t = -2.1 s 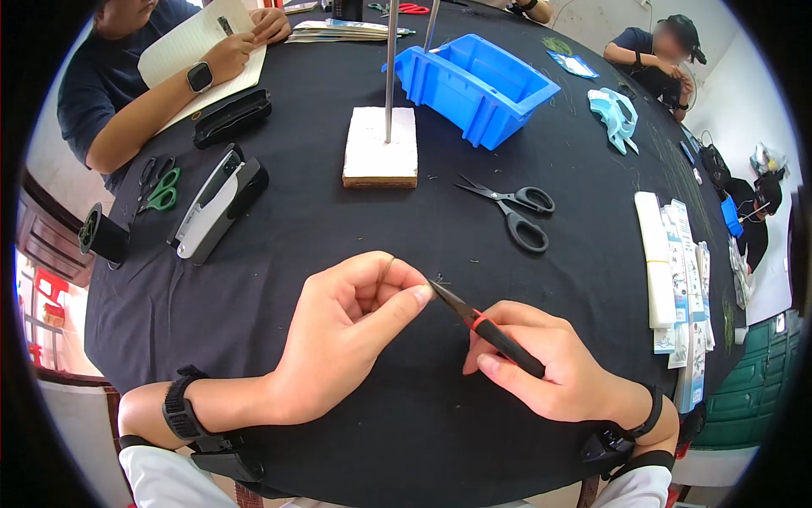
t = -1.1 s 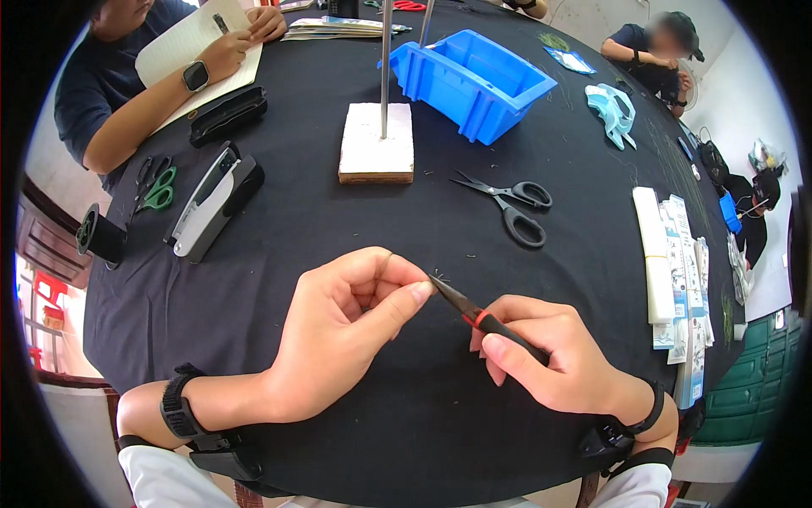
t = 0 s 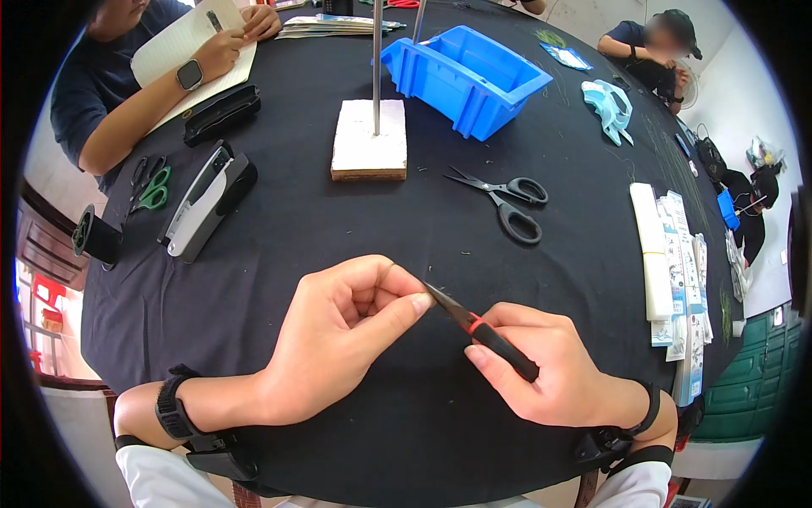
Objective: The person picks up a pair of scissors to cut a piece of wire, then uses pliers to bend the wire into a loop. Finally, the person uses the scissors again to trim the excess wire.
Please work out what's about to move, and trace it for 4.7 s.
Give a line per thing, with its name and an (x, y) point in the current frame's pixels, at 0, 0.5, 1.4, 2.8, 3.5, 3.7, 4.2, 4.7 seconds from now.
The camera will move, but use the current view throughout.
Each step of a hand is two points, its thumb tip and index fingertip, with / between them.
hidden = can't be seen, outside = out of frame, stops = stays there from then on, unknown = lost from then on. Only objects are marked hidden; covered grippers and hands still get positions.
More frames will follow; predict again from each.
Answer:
red and black needle-nose pliers: (476, 326) (479, 323) (476, 321) (476, 342) (472, 333) (478, 337) (488, 309) (490, 294)
small metal hook with thin green line: (431, 295) (432, 290) (432, 294) (434, 300) (428, 301) (432, 307) (419, 267) (425, 279)
left hand: (421, 298)/(421, 302) (418, 295)/(419, 296) (418, 298)/(417, 299) (403, 312)/(418, 316) (416, 309)/(411, 312) (421, 311)/(414, 315) (401, 274)/(398, 282) (413, 279)/(415, 294)
right hand: (469, 363)/(473, 351) (475, 358)/(472, 367) (475, 351)/(477, 353) (469, 379)/(471, 379) (466, 367)/(467, 362) (470, 366)/(474, 361) (473, 346)/(480, 321) (474, 336)/(495, 302)

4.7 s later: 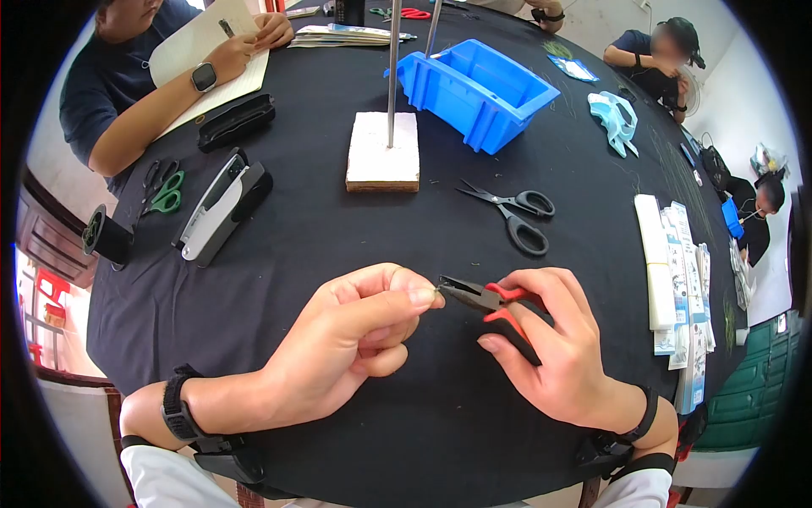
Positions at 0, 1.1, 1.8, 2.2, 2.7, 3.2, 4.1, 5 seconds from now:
red and black needle-nose pliers: (499, 304) (499, 313) (496, 310) (501, 301) (496, 312) (504, 316) (515, 305) (525, 323)
small metal hook with thin green line: (439, 288) (438, 294) (435, 293) (434, 285) (437, 291) (441, 293) (445, 304) (471, 351)
left hand: (427, 288)/(429, 303) (429, 298)/(431, 309) (424, 299)/(425, 303) (420, 292)/(423, 296) (424, 298)/(427, 298) (426, 301)/(427, 305) (428, 319)/(429, 318) (455, 354)/(457, 354)
right hand: (483, 343)/(503, 312) (484, 344)/(507, 317) (480, 349)/(501, 317) (480, 345)/(499, 311) (476, 351)/(498, 322) (485, 344)/(508, 331) (492, 337)/(491, 329) (485, 356)/(486, 337)

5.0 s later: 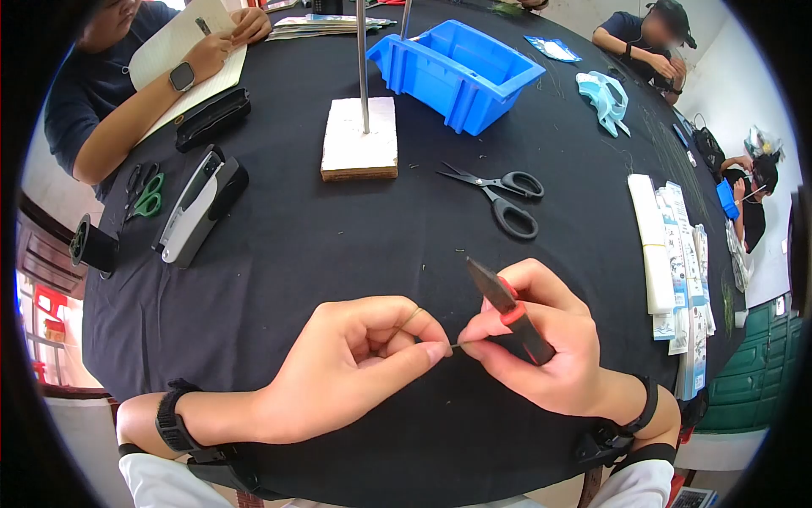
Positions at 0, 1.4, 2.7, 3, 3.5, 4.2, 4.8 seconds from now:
red and black needle-nose pliers: (514, 314) (469, 332) (473, 329) (476, 335) (489, 303) (484, 303) (492, 315)
small metal hook with thin green line: (455, 345) (422, 300) (428, 307) (431, 313) (409, 272) (419, 287) (423, 300)
left hand: (438, 349)/(441, 349) (403, 311)/(400, 313) (416, 315)/(397, 321) (417, 322)/(405, 329) (391, 278)/(396, 292) (404, 287)/(414, 305) (412, 301)/(412, 317)
right hand: (472, 349)/(471, 330) (458, 371)/(459, 342) (463, 364)/(466, 340) (465, 365)/(469, 347) (478, 341)/(480, 324) (466, 343)/(484, 311) (479, 345)/(497, 330)

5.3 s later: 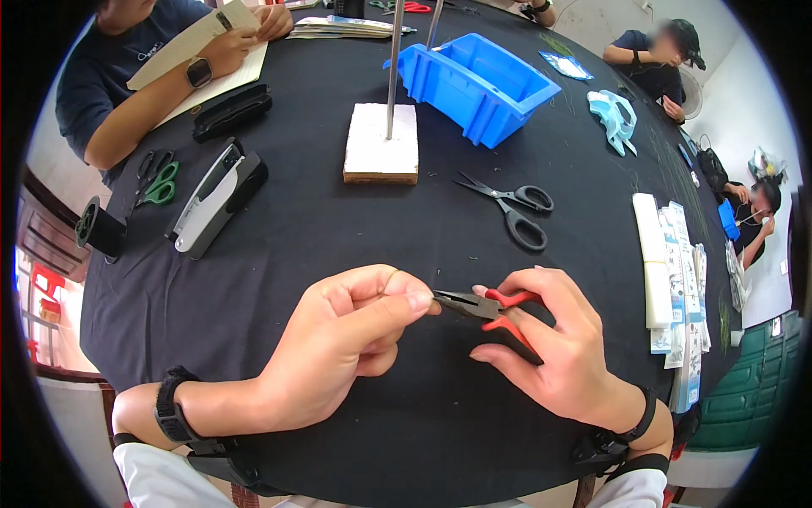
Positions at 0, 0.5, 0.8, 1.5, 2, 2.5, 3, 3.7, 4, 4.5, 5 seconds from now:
red and black needle-nose pliers: (500, 310) (504, 313) (542, 311) (529, 327) (513, 349) (508, 345) (517, 303) (523, 340) (529, 319) (497, 306) (499, 309)
small metal hook with thin green line: (435, 298) (436, 299) (465, 337) (471, 347) (464, 334) (457, 320) (450, 306) (472, 356) (474, 353) (443, 302) (440, 301)
left hand: (423, 292)/(423, 311) (422, 293)/(423, 309) (447, 330)/(448, 340) (457, 355)/(458, 358) (450, 362)/(443, 358) (450, 369)/(439, 365) (439, 318)/(442, 328) (466, 364)/(464, 371) (461, 364)/(461, 371) (427, 314)/(428, 317) (422, 311)/(424, 314)
right hand: (482, 349)/(499, 316) (489, 338)/(509, 310) (482, 352)/(500, 323) (489, 353)/(501, 332) (482, 364)/(505, 342) (487, 358)/(498, 341) (491, 333)/(500, 311) (485, 363)/(490, 339) (486, 351)/(494, 330) (486, 347)/(487, 315) (496, 345)/(489, 311)

